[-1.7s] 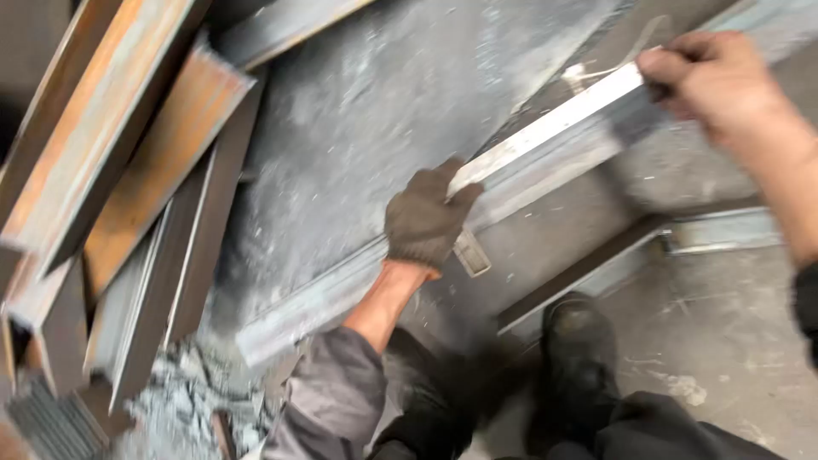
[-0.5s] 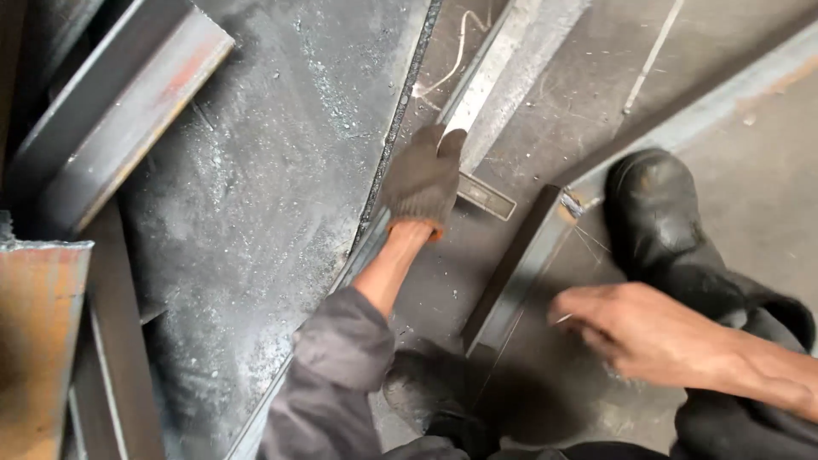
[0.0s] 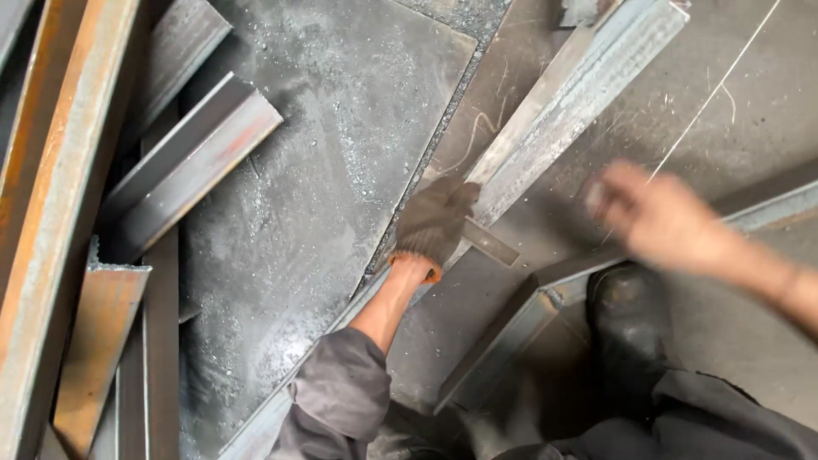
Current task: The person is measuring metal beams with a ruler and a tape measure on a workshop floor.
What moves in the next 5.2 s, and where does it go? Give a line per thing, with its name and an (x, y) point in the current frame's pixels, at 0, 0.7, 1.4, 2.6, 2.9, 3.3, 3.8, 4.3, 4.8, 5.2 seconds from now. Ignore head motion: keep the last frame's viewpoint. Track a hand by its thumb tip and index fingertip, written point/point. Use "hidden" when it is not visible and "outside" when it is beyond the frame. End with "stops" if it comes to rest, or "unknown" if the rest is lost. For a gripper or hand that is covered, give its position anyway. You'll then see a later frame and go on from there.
steel try square ruler: (524, 112) (539, 85) (535, 83) stops
white chalk stick: (594, 195) hidden hidden outside (668, 2) (627, 27) (603, 35) stops
left hand: (476, 186)/(469, 196) (483, 155)/(470, 169) (479, 151)/(464, 170) stops
right hand: (592, 205)/(597, 205) (657, 14)/(633, 8) (640, 7)/(618, 6) (641, 10)/(621, 5) (667, 18)/outside (634, 40)/(628, 26) (628, 39)/(621, 27) (621, 43)/(614, 30) stops

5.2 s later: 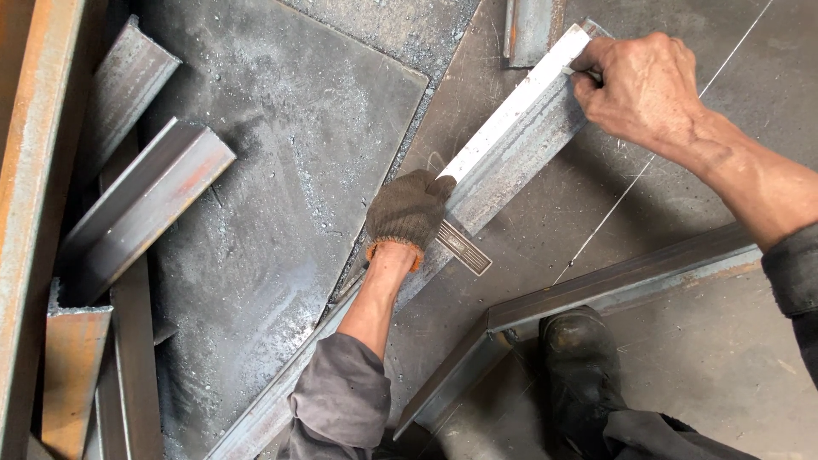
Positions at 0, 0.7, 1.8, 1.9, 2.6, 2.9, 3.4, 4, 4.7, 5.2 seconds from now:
white chalk stick: (569, 72) (567, 73) hidden hidden (580, 63) (575, 63) (598, 26) (586, 40) (599, 38) (598, 41)
right hand: (583, 79)/(582, 66) (587, 78)/(577, 61) (582, 81)/(575, 66) (581, 82)/(577, 68) (604, 67)/(593, 50) (596, 66)/(583, 48) (615, 31)/(604, 27) (602, 42)/(598, 33) (616, 44)/(614, 45) (615, 45)/(603, 45)

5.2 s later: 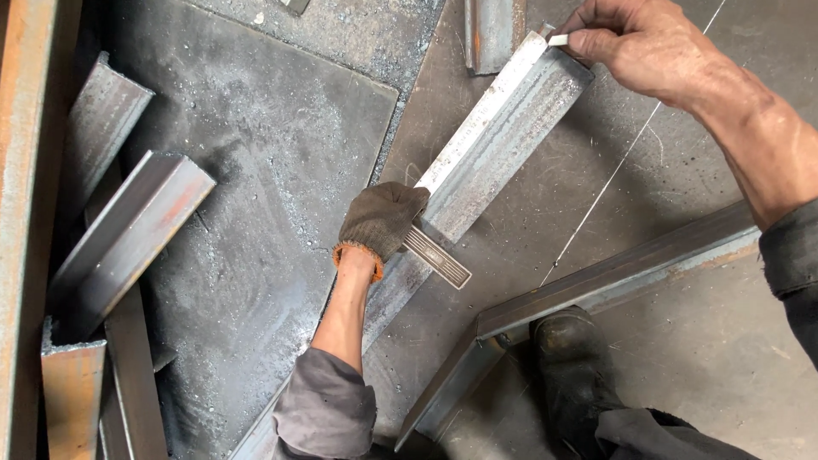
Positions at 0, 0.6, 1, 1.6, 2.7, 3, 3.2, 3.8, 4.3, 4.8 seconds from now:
steel try square ruler: (477, 118) (474, 120) (473, 121) (478, 122) (485, 116) (485, 116) (483, 116) (483, 119) (472, 206) (528, 140)
white chalk stick: (559, 40) (553, 40) (551, 36) (565, 25) hidden hidden hidden hidden hidden (567, 185)
left hand: (426, 194)/(420, 208) (425, 195)/(418, 215) (424, 195)/(419, 212) (427, 197)/(421, 216) (430, 195)/(422, 210) (430, 195)/(420, 210) (429, 196)/(418, 210) (429, 197)/(420, 214) (434, 228)/(435, 232) (422, 249)/(415, 253)
right hand: (575, 43)/(565, 43) (568, 42)/(560, 44) (568, 36)/(555, 41) (581, 35)/(574, 37) (553, 80)/(554, 71) (554, 81)/(556, 74) (551, 81)/(557, 76) (567, 80)/(565, 78) (534, 184)/(532, 171) (578, 189)/(579, 182)

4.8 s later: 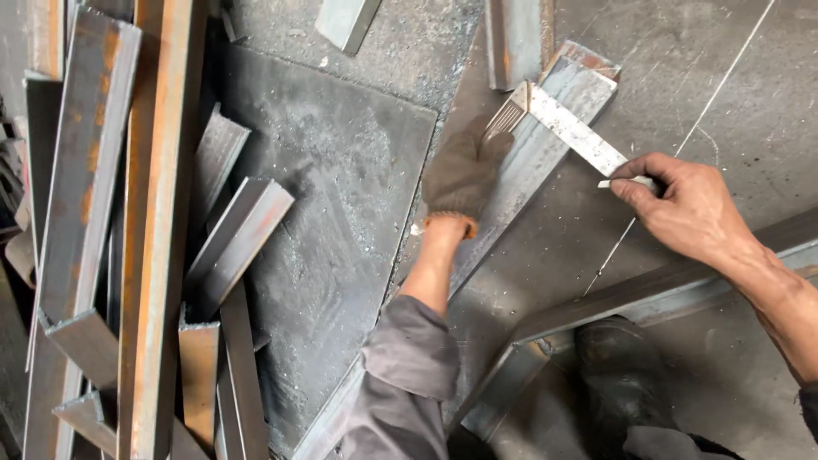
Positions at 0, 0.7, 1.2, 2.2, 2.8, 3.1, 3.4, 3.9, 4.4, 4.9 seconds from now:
steel try square ruler: (575, 132) (577, 139) (590, 147) (608, 124) (566, 120) (569, 116) (580, 135) (571, 167) (575, 177) (588, 159)
white chalk stick: (607, 184) (622, 183) (621, 125) hidden (628, 116) (636, 106) (649, 116) (651, 149) (660, 163) (683, 143)
short rusty angle iron: (518, 38) (518, 38) (518, 38) (518, 38) (518, 38) (518, 38) (518, 38) (518, 38) (500, 41) (470, 34)
left hand: (468, 241)/(460, 245) (491, 240)/(482, 241) (460, 245)/(451, 246) (485, 184)/(471, 188) (487, 142)/(468, 163) (500, 161)/(479, 175) (493, 230)/(482, 235) (507, 107)/(492, 139) (486, 87)/(474, 111) (480, 94)/(461, 100)
right hand: (618, 189)/(621, 180) (633, 186)/(632, 186) (648, 131)/(645, 125) (660, 140)/(673, 136) (648, 116)/(656, 111) (657, 111)/(668, 101) (654, 129)/(664, 115) (650, 161)/(655, 147) (657, 175)/(662, 162) (678, 153)/(685, 139)

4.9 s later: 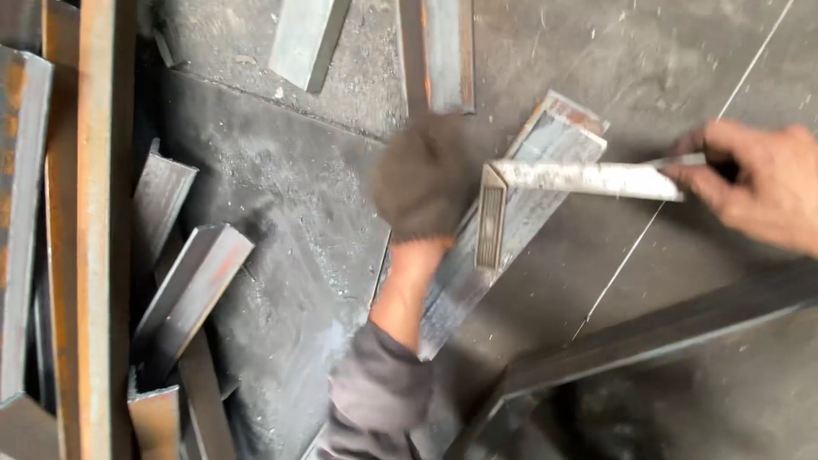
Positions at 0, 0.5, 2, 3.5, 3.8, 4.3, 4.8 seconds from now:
steel try square ruler: (578, 178) (574, 160) (574, 164) (536, 159) (543, 163) (596, 154) (489, 246)
white chalk stick: (677, 160) (668, 143) (664, 148) hidden hidden (687, 170) (565, 238)
left hand: (457, 120)/(439, 124) (524, 161)/(502, 166) (518, 167)/(491, 172) (517, 166)/(501, 168) (521, 164)/(506, 169) (476, 226)/(470, 234) (422, 248)/(420, 250)
right hand: (673, 171)/(680, 155) (664, 157)/(674, 143) (661, 156)/(673, 143) (549, 155)/(558, 148) (562, 154)/(564, 149) (717, 177)/(733, 175) (564, 247)/(574, 237)

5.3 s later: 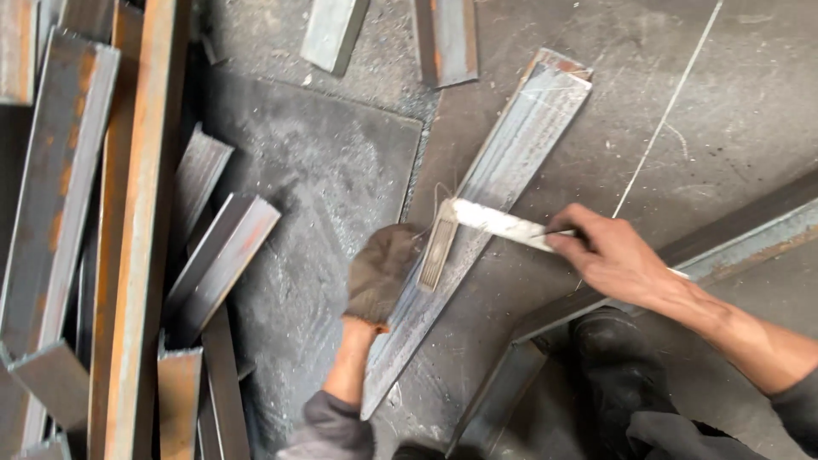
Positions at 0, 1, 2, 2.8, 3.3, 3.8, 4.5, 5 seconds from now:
steel try square ruler: (511, 227) (489, 317) (481, 343) (492, 365) (501, 344) (486, 279) stops
white chalk stick: (550, 235) (521, 325) (500, 353) hidden hidden hidden hidden hidden
grey steel angle beam: (473, 233) (520, 147) (503, 152) (480, 193) (482, 209) (476, 202) stops
left hand: (407, 240)/(405, 236) (548, 173)/(477, 137) (535, 153)/(461, 121) (403, 322)/(382, 285) (410, 371)/(359, 328) (408, 365)/(358, 321) stops
right hand: (552, 241)/(553, 235) (527, 328)/(528, 314) (507, 356)/(507, 341) (512, 364)/(509, 352) (509, 325)/(505, 315) (593, 83)/(594, 58) (586, 79)/(585, 41) (590, 89)/(595, 47)

